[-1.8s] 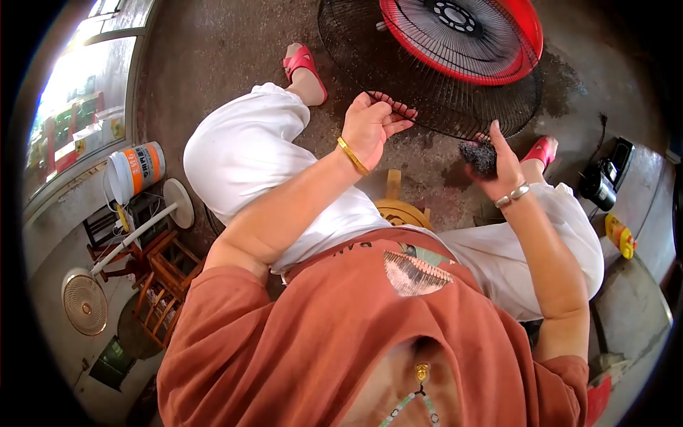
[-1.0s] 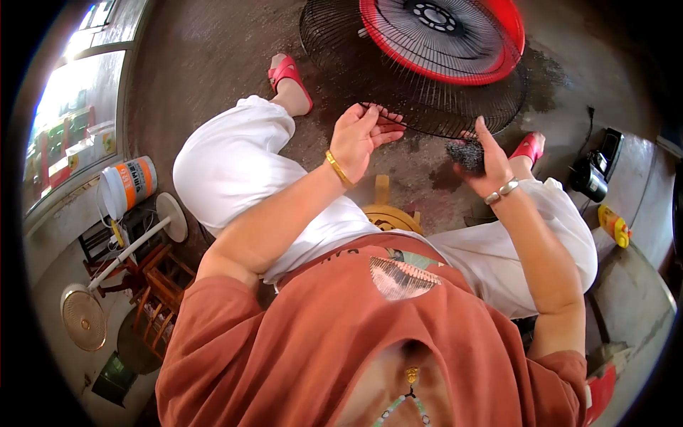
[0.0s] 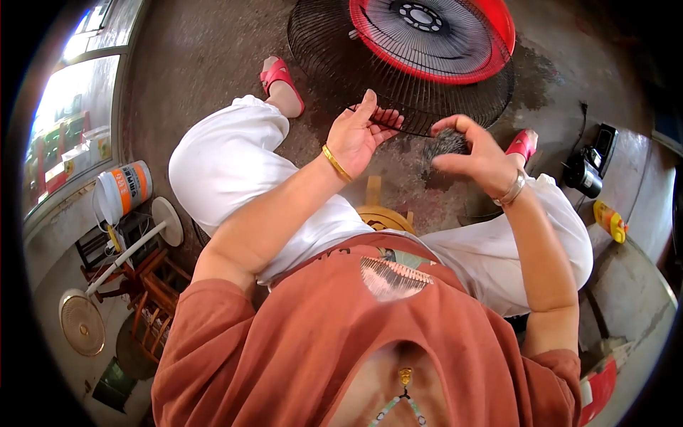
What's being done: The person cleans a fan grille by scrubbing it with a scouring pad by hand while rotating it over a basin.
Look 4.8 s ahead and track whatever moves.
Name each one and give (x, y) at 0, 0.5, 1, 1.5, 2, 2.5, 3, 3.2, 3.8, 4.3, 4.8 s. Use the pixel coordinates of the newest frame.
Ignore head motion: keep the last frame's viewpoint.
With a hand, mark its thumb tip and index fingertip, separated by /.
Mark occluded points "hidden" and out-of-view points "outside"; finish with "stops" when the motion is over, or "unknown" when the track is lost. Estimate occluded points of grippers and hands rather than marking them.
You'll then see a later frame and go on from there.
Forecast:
black wire fan grille: (414, 30) (408, 30) (403, 26) (400, 24) (398, 25) (399, 25) (397, 26) (393, 25) (402, 30) hidden hidden
steel wool scouring pad: (446, 147) (417, 104) (411, 95) (416, 83) (377, 97) (377, 96) (386, 96) (413, 72) (401, 91) hidden hidden
left hand: (368, 92)/(381, 110) (363, 89)/(377, 110) (356, 84)/(366, 106) (361, 83)/(372, 103) (343, 88)/(371, 105) (347, 87)/(377, 100) (351, 84)/(383, 102) (358, 89)/(396, 105) (369, 89)/(400, 98) (373, 73)/(402, 80) (375, 68)/(397, 75)
right hand: (437, 163)/(434, 136) (417, 109)/(414, 89) (408, 96)/(405, 77) (415, 88)/(415, 68) (378, 109)/(370, 88) (382, 104)/(368, 86) (383, 97)/(376, 81) (401, 74)/(400, 64) (396, 97)/(391, 79) (395, 108)/(398, 75) (434, 120)/(457, 48)

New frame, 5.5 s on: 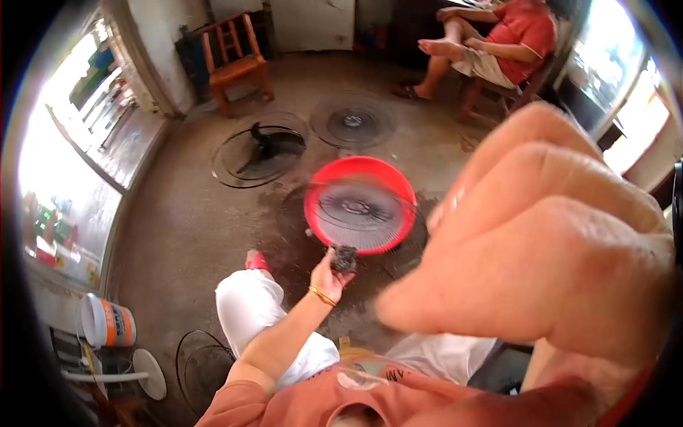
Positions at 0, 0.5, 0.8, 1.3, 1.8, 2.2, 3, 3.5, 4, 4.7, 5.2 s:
black wire fan grille: (352, 211) (348, 206) (356, 210) (349, 214) (351, 214) (349, 212) (356, 220) (348, 222) (343, 225) stops
steel wool scouring pad: (344, 259) (340, 262) (340, 262) (345, 257) (334, 272) (331, 251) (333, 263) (335, 262) (349, 232) (358, 257) (335, 258)
left hand: (331, 249)/(341, 252) (327, 252)/(339, 253) (330, 251)/(341, 254) (331, 247)/(340, 249) (325, 254)/(334, 256) (312, 259)/(336, 258) (321, 266)/(339, 270) (321, 264)/(339, 273) (318, 263)/(332, 273) (320, 268)/(330, 281) (322, 271)/(333, 281)
right hand: (442, 281)/(432, 186) (526, 229)/(513, 167) (469, 232)/(457, 186) (376, 229)/(364, 212) (338, 274)/(328, 253) (333, 252)/(332, 241) (335, 266)/(336, 256) (334, 266)/(334, 254) (339, 236)/(343, 232) (357, 264)/(358, 247) (334, 262)/(331, 250)

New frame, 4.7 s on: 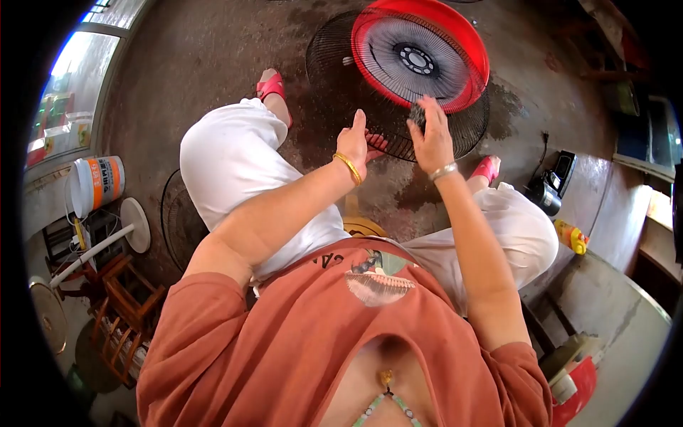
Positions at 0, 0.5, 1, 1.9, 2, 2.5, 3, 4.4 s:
steel wool scouring pad: (417, 114) (387, 104) (367, 111) (400, 81) (387, 105) (396, 93) (406, 85) (395, 118)
left hand: (359, 110)/(367, 131) (359, 114)/(370, 132) (361, 116)/(366, 132) (359, 112)/(366, 131) (357, 107)/(365, 125) (349, 108)/(359, 128) (354, 105)/(359, 124) (350, 99)/(357, 119)
right hand: (412, 122)/(422, 102) (383, 109)/(384, 91) (364, 117)/(363, 99) (394, 86)/(398, 74) (383, 109)/(385, 92) (388, 98)/(393, 82) (396, 90)/(402, 78) (389, 126)/(397, 104)

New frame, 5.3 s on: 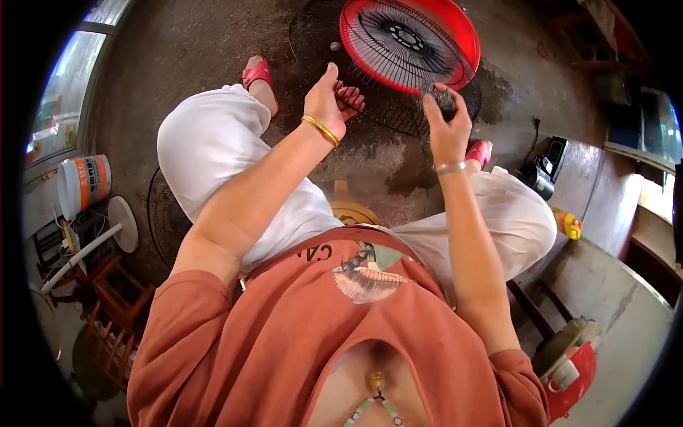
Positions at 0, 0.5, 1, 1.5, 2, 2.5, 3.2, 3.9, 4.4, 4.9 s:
black wire fan grille: (399, 46) (397, 44) (390, 45) (385, 45) (385, 44) (386, 44) (390, 49) (394, 54) (390, 53) (385, 52)
steel wool scouring pad: (441, 101) (385, 114) (394, 65) (391, 68) (382, 109) (377, 100) (370, 84) (393, 69) (388, 62) (382, 46)
left hand: (330, 64)/(337, 84) (344, 74)/(345, 95) (346, 91)/(347, 107) (347, 94)/(347, 111) (345, 91)/(344, 107) (349, 87)/(348, 103) (351, 98)/(347, 115) (350, 102)/(342, 121) (349, 98)/(342, 116) (348, 97)/(339, 116)
right hand: (426, 98)/(435, 90) (384, 122)/(391, 99) (385, 69)/(396, 60) (386, 71)/(393, 60) (380, 123)/(382, 88) (373, 109)/(382, 88) (372, 89)/(375, 79) (393, 74)/(397, 65) (379, 65)/(386, 58) (375, 49)/(379, 41)

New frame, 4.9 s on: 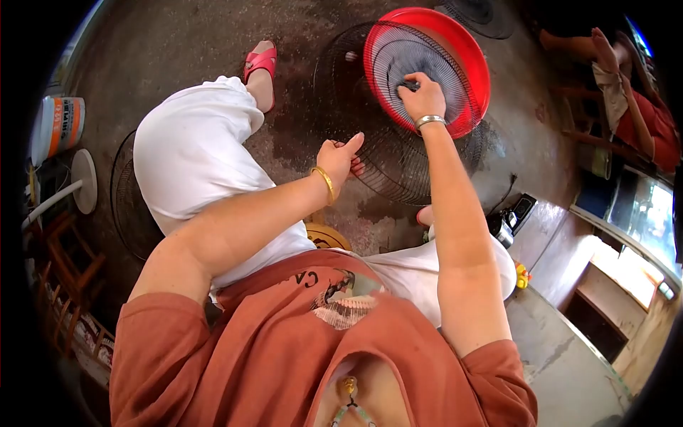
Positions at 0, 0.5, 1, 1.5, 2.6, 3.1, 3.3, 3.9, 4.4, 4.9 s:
black wire fan grille: (414, 98) (415, 98) (425, 118) (432, 120) (414, 105) (414, 103) (413, 101) (421, 104) (426, 106) (426, 110)
steel wool scouring pad: (409, 85) (406, 66) (437, 88) (475, 179) (412, 164) (394, 178) (411, 133) (423, 203) (412, 189) (403, 194)
left hand: (361, 133)/(345, 147) (359, 131)/(342, 146) (356, 133)/(341, 146) (355, 125)/(347, 145) (352, 130)/(335, 145) (347, 127)/(332, 143) (349, 127)/(332, 142) (350, 111)/(354, 126) (354, 118)/(360, 132) (361, 124)/(367, 140)
right hand: (402, 87)/(408, 78) (405, 73)/(403, 68) (426, 92)/(429, 88) (463, 171)/(468, 165) (406, 157)/(414, 155) (388, 173)/(397, 171) (404, 130)/(412, 130) (411, 195)/(425, 191) (406, 180)/(419, 176) (394, 185)/(407, 183)

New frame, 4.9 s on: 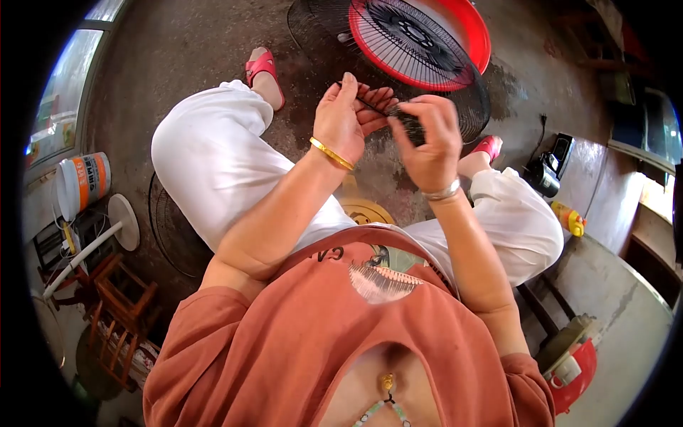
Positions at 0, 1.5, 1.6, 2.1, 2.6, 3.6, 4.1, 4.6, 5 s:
black wire fan grille: (406, 42) (443, 50) (443, 50) (432, 47) (435, 55) (430, 55) (419, 48) (407, 46) (407, 50)
steel wool scouring pad: (410, 125) (449, 149) (435, 142) (396, 101) (412, 138) (406, 148) (467, 147) (439, 150) (408, 134)
left hand: (349, 73)/(361, 87) (399, 95)/(403, 104) (396, 94)/(399, 101) (365, 94)/(376, 99) (371, 90)/(372, 105) (365, 80)/(365, 99) (335, 69)/(335, 91) (351, 91)/(353, 108) (355, 101)/(354, 115)
right hand: (399, 119)/(409, 111) (438, 142)/(458, 132) (422, 145)/(440, 131) (390, 99)/(404, 98) (406, 137)/(419, 133) (402, 143)/(412, 138) (458, 147)/(466, 144) (426, 150)/(437, 144) (399, 135)/(413, 119)

